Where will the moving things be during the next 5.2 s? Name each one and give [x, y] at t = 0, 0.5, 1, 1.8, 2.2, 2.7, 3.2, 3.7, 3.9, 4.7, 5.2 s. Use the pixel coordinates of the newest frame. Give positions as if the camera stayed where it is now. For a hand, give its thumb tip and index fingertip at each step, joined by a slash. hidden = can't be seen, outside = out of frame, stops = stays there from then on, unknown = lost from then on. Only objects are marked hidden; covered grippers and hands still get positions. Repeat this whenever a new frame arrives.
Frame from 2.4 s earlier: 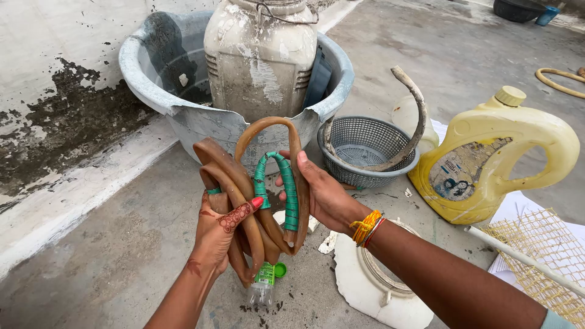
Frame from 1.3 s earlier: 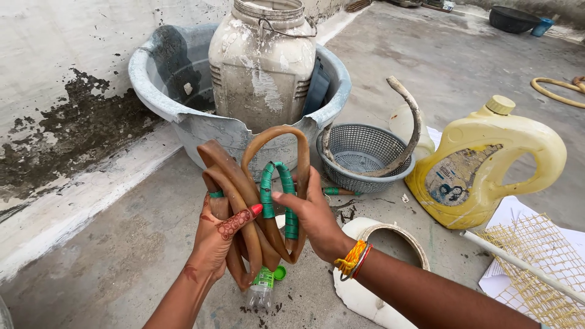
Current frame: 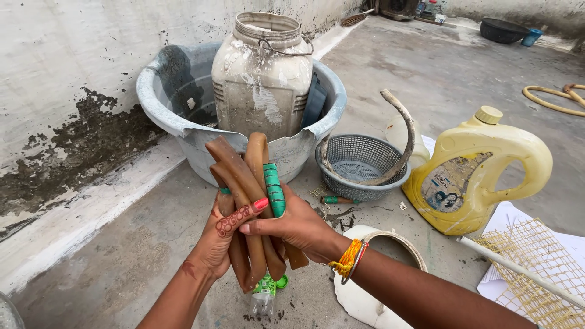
coiled brown rubber hose: [253, 208] [254, 198] [247, 149] [272, 38] [266, 46] [271, 64] [261, 87] [260, 109] [263, 125] [255, 138] [268, 142]
left hand: [252, 207]/[245, 183] [240, 173]/[256, 160] [239, 139]/[217, 116] [258, 44]/[256, 15] [252, 64]/[248, 32] [256, 76]/[253, 46] [250, 100]/[248, 75] [253, 126]/[253, 115] [249, 135]/[246, 136] [251, 134]/[242, 118] [253, 128]/[251, 116]
right hand: [245, 229]/[254, 186] [240, 207]/[245, 180] [239, 168]/[252, 121] [262, 70]/[284, 24] [253, 75]/[275, 38] [254, 85]/[276, 51] [255, 110]/[285, 74] [256, 116]/[265, 82] [267, 143]/[278, 121] [260, 136]/[260, 118] [257, 146]/[256, 130]

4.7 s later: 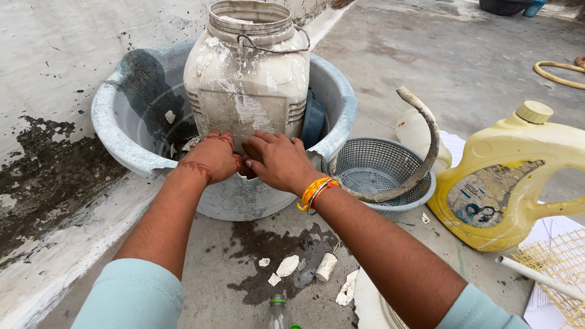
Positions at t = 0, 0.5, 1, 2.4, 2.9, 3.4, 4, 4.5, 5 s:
coiled brown rubber hose: [245, 164] [263, 163] stops
small clear bottle with green label: [278, 316] [278, 316] [278, 316] outside outside outside outside outside outside
green bottle cap: [295, 327] [295, 327] [295, 327] outside outside outside outside outside [311, 324]
left hand: [240, 160]/[227, 139] [240, 156]/[237, 139] [266, 216]/[256, 185] outside outside outside outside outside outside/[275, 318]
right hand: [251, 163]/[248, 140] [248, 181]/[245, 158] [290, 220]/[273, 192] outside outside outside outside outside/[291, 326] [303, 305]/outside

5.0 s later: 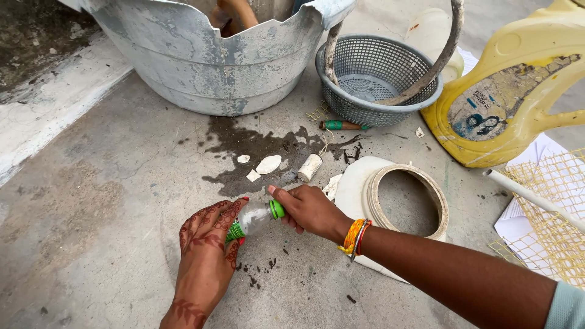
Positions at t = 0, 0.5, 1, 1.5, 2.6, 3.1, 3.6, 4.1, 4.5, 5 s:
small clear bottle with green label: [241, 224] [240, 174] [241, 160] [242, 165] [252, 145] [258, 90] outside outside outside hidden
green bottle cap: [277, 208] [275, 156] [273, 139] [274, 150] hidden hidden hidden outside outside hidden
left hand: [233, 250]/[240, 200] [217, 204]/[224, 190] [235, 183]/[240, 137] [232, 191]/[242, 148] [258, 174]/[255, 123] [249, 142]/[253, 75] [242, 84]/[248, 1] [240, 29]/outside outside outside
right hand: [270, 188]/[287, 223] [273, 166]/[264, 150] [265, 142]/[266, 147] [263, 134]/[281, 160] [273, 102]/[292, 118] [288, 50]/[303, 85] outside/[306, 16] outside outside outside

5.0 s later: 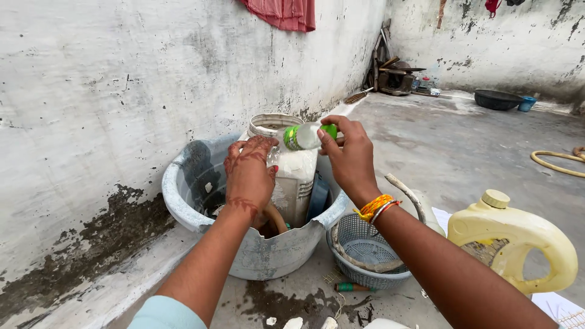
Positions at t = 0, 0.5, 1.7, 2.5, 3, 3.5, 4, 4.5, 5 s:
small clear bottle with green label: [303, 136] [286, 113] hidden hidden hidden hidden hidden hidden hidden
green bottle cap: [329, 133] [301, 110] hidden hidden hidden hidden hidden hidden hidden
short hose piece with green tape: [356, 287] [356, 287] [356, 287] [356, 287] [356, 287] [389, 298] [355, 319] outside outside
grey plastic mesh basket: [370, 250] [370, 250] [370, 250] [370, 250] [370, 250] [370, 250] [370, 250] [381, 288] [365, 294]
curved dirty grey pipe: [388, 266] [388, 266] [388, 266] [388, 266] [388, 266] [388, 266] [388, 266] outside outside
white cylindrical capacitor with wires: [330, 324] [330, 324] [330, 324] [330, 324] [330, 324] [330, 324] [330, 324] outside outside
left hand: [272, 170]/[276, 143] [258, 154]/[269, 131] [263, 182]/[268, 155] outside/[322, 290] outside/[321, 309] outside outside outside outside
right hand: [320, 132]/[323, 122] [298, 122]/[297, 102] [280, 174]/[285, 144] outside/[343, 315] [367, 313]/[359, 296] [370, 312]/[363, 302] [360, 324]/[353, 316] outside outside

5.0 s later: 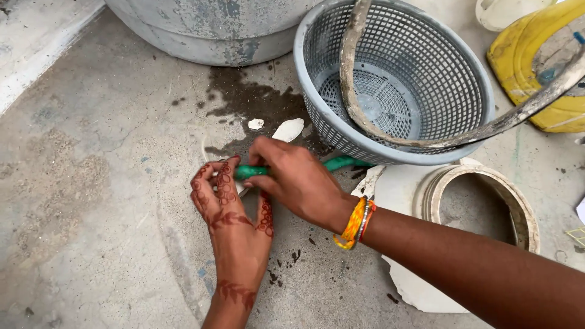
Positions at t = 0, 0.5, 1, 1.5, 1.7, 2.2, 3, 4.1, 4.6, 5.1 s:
short hose piece with green tape: [288, 168] [284, 182] [249, 189] [224, 181] [222, 181] [226, 178] [223, 167] [207, 134] [208, 153] [191, 164]
grey plastic mesh basket: [393, 84] [386, 93] [386, 95] [373, 92] stops
curved dirty grey pipe: [425, 143] [412, 148] [414, 158] [394, 157] stops
white cylindrical capacitor with wires: [239, 187] [223, 193] [207, 200] hidden hidden hidden hidden [230, 207] stops
left hand: [267, 206]/[236, 162] [242, 201]/[232, 177] [201, 206]/[195, 177] [228, 197]/[232, 177] [228, 197]/[228, 176] [224, 186]/[220, 164] [211, 183]/[216, 153] [199, 138]/[178, 105] [216, 144]/[193, 125] [170, 150]/[158, 138]
right hand: [247, 179]/[257, 162] [255, 198]/[262, 174] [291, 200]/[284, 175] [263, 212]/[256, 166] [275, 220]/[266, 168] [286, 194]/[275, 175] [255, 192]/[256, 171] [211, 147]/[216, 128] [215, 177]/[214, 145] [227, 163]/[230, 166]

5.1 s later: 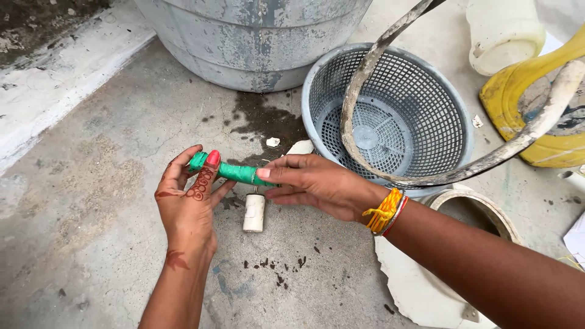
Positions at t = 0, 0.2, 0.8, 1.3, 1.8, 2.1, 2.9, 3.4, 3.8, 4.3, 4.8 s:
short hose piece with green tape: [234, 171] [235, 169] [262, 155] [316, 107] [378, 44] outside outside outside outside outside outside
left hand: [215, 159]/[204, 148] [214, 159]/[203, 146] [230, 147]/[217, 128] [307, 158]/[317, 89] [376, 100]/[366, 43] outside outside outside outside outside outside
right hand: [264, 172]/[261, 176] [267, 169]/[261, 172] [298, 151]/[288, 151] [334, 112]/[321, 92] [415, 65]/[386, 25] unknown

